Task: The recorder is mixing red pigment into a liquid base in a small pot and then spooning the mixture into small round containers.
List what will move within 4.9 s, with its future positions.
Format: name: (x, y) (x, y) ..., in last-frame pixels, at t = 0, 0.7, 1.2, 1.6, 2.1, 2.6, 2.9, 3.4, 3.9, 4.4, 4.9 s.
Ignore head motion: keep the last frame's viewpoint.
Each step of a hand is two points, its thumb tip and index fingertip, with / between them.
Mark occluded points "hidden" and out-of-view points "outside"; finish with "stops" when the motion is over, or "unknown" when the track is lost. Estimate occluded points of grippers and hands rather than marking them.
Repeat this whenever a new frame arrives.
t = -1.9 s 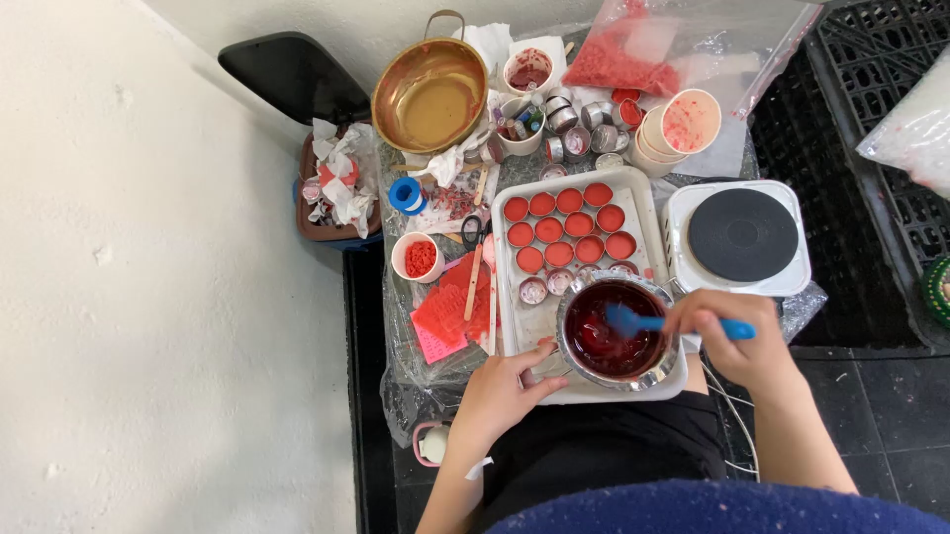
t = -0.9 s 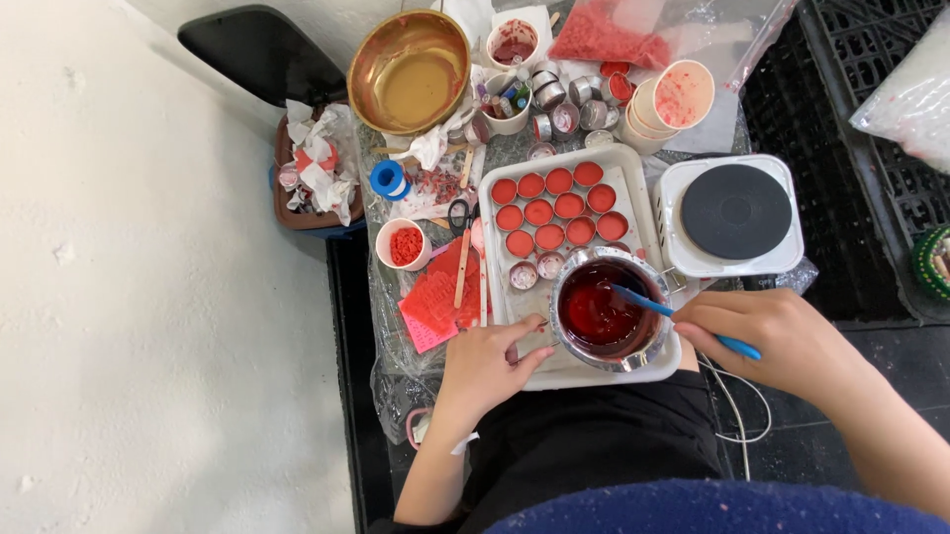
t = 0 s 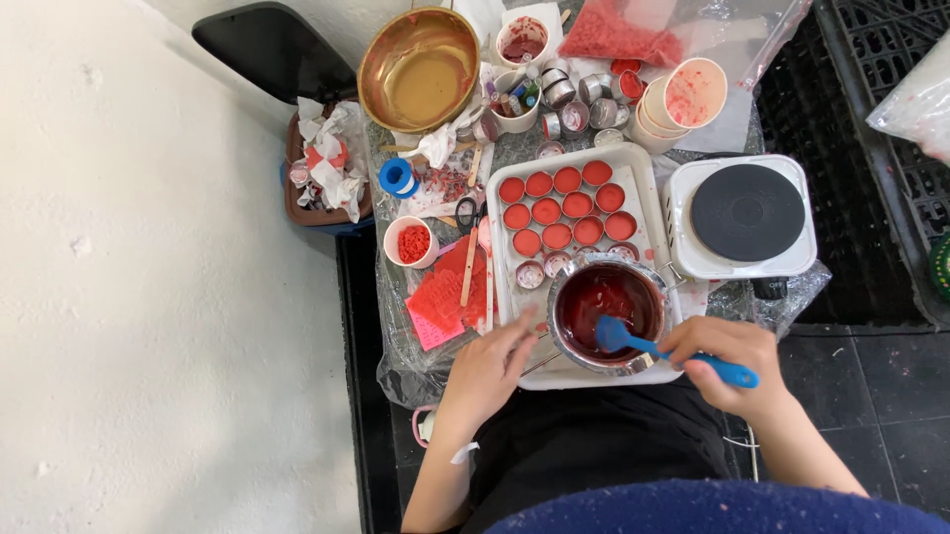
blue silicone spatula: (671, 353) (672, 338) (659, 342) (666, 331) (669, 338) (674, 335) (680, 332) (694, 326) (703, 327) (690, 330) (688, 329)
left hand: (534, 341)/(533, 310) (572, 331)/(573, 320) (554, 363)/(538, 328) (559, 365)/(546, 329) stops
right hand: (682, 357)/(680, 357) (685, 337)/(684, 343) (666, 345)/(662, 342) (689, 325)/(682, 345) (693, 325)/(677, 352) (694, 319)/(692, 352) (709, 309)/(706, 346) (740, 330)/(728, 342) (744, 326)/(739, 341) (714, 312)/(699, 322) (725, 303)/(709, 329)

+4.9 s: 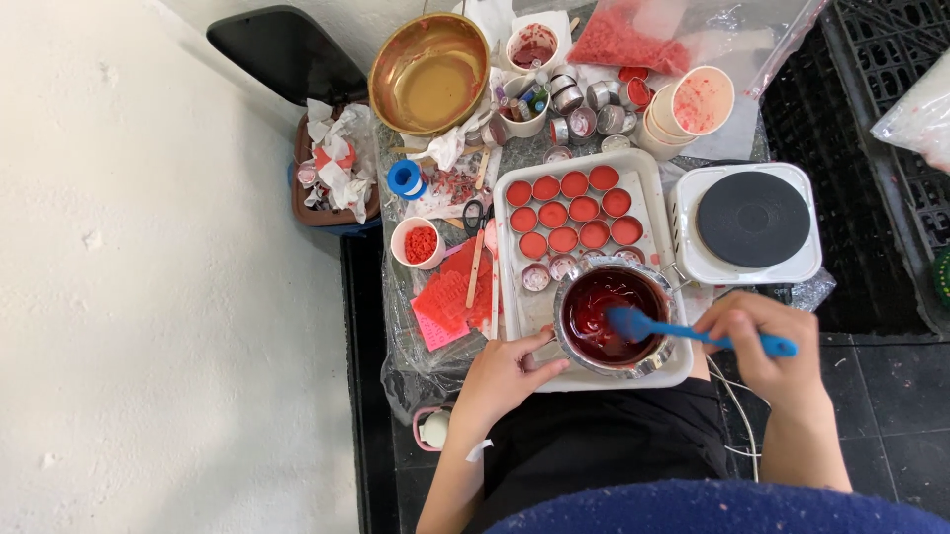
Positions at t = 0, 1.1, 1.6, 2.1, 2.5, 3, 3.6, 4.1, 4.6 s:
blue silicone spatula: (695, 334) (698, 340) (750, 347) (677, 330) (689, 337) (686, 330) (682, 314) (686, 314) (690, 323)
right hand: (732, 309)/(715, 335) (734, 324)/(721, 342) (843, 379)/(798, 366) (713, 308)/(702, 323) (718, 305)/(707, 331) (712, 302)/(700, 328) (723, 285)/(706, 311) (726, 287)/(706, 314) (721, 296)/(706, 327)

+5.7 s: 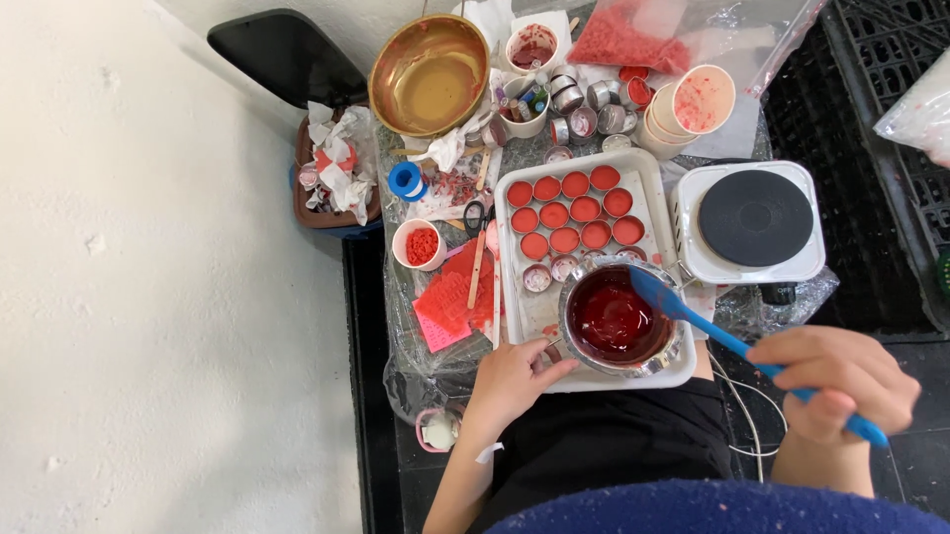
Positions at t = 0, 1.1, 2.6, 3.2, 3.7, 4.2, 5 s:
small steel melting pot: (619, 316) (619, 316) (619, 316) (619, 316) (619, 316) (624, 314) (585, 261)
blue silicone spatula: (745, 352) (699, 336) (681, 335) (740, 354) (683, 341) (687, 324) (697, 272)
left hand: (575, 366)/(548, 368) (578, 366)/(549, 370) (582, 368)/(554, 371) (582, 368)/(555, 373) (582, 368)/(555, 372) (583, 367)/(555, 371) (545, 341)/(530, 339)
right hand: (839, 389)/(785, 364) (725, 322)/(713, 332) (711, 302)/(698, 326) (834, 408)/(775, 368) (724, 320)/(707, 333) (726, 299)/(712, 320) (750, 277)/(742, 282)

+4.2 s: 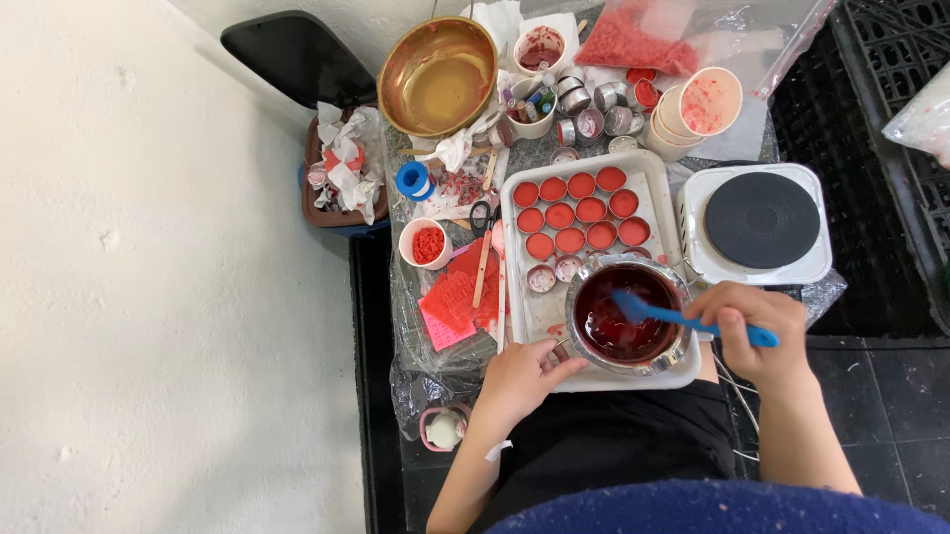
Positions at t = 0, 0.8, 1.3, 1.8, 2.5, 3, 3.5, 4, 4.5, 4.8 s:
small steel melting pot: (626, 313) (587, 260) (497, 170) (460, 142) (454, 143) (451, 147) (456, 152) stops
blue silicone spatula: (689, 322) (699, 271) (623, 169) (597, 144) (538, 140) (567, 141) (582, 153) (576, 153) (582, 154) (596, 160)
left hand: (585, 365)/(557, 369) (547, 339)/(532, 337) (488, 256)/(479, 264) (466, 228)/(457, 238) (465, 227)/(453, 236) (458, 230)/(449, 237) (465, 230)/(453, 241) (462, 234)/(451, 241) stops
right hand: (728, 297)/(714, 319) (751, 275)/(744, 280) (683, 184)/(664, 184) (659, 174)/(642, 172) (585, 145)/(571, 149) (630, 153)/(613, 158) (641, 175)/(625, 176) (631, 182)/(616, 180) (645, 178)/(627, 179) (664, 187)/(647, 188)

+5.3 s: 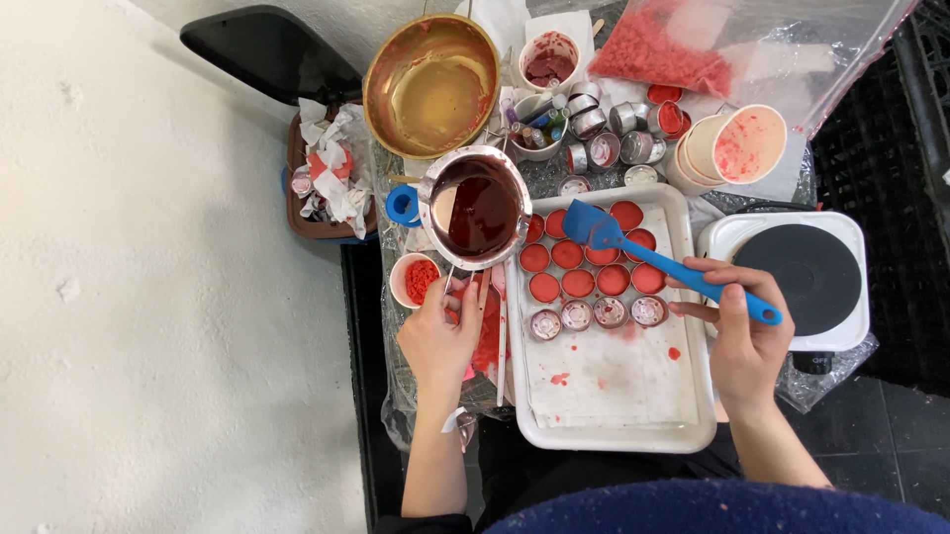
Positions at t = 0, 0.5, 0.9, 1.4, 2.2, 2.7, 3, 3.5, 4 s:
small steel melting pot: (477, 208) (473, 224) (474, 248) (454, 255) (454, 251) (456, 266) (453, 271) (452, 268) (469, 262)
blue silicone spatula: (665, 266) (621, 251) (556, 275) (509, 140) (400, 203) stops
long white plastic spoon: (503, 332) (503, 332) (503, 332) (503, 332) (503, 332) (510, 364) (504, 378) (530, 429) (580, 370)
left hand: (473, 286)/(461, 290) (469, 305)/(461, 309) (464, 328)/(456, 326) (444, 333)/(444, 332) (447, 332)/(447, 331) (448, 347)/(447, 345) (447, 348)/(447, 349) (452, 349)/(445, 345) (470, 343)/(458, 340)
right hand: (734, 283)/(713, 279) (723, 264)/(702, 258) (650, 287)/(635, 284) (623, 141)/(607, 141) (560, 331)/(554, 327) (540, 370)/(535, 366) (536, 383)/(526, 374) (582, 378)/(581, 364) (669, 306)/(666, 293)

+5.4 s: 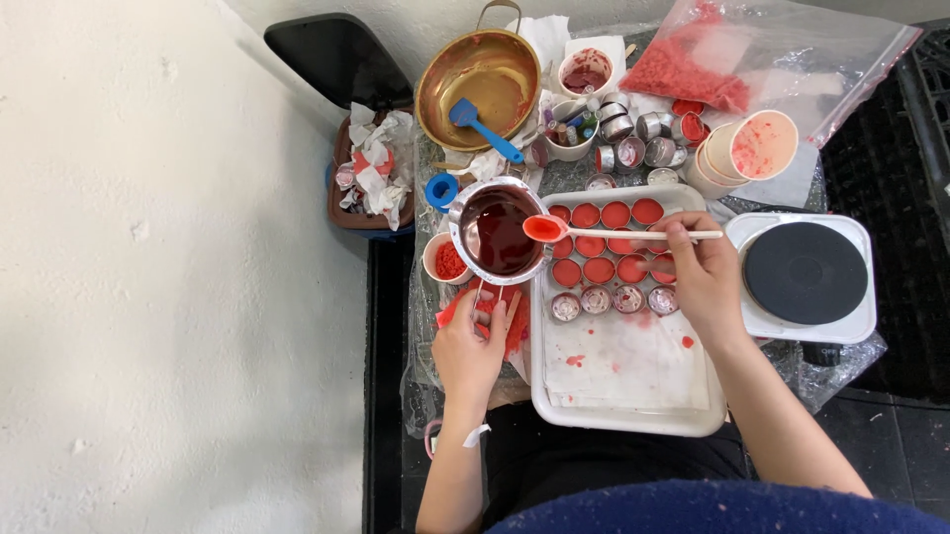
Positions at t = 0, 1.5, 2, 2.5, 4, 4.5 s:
small steel melting pot: (502, 230) (489, 251) (497, 250) (511, 241) stops
long white plastic spoon: (622, 233) (643, 220) (656, 223) (656, 233) (657, 223) (661, 219)
left hand: (503, 304)/(490, 301) (490, 328)/(481, 320) (496, 327)/(487, 318) (507, 317)/(495, 309) stops
right hand: (675, 224)/(661, 226) (692, 212)/(683, 210) (696, 227)/(690, 223) (719, 225)/(703, 228) (703, 216)/(689, 218) (704, 219)/(692, 217)

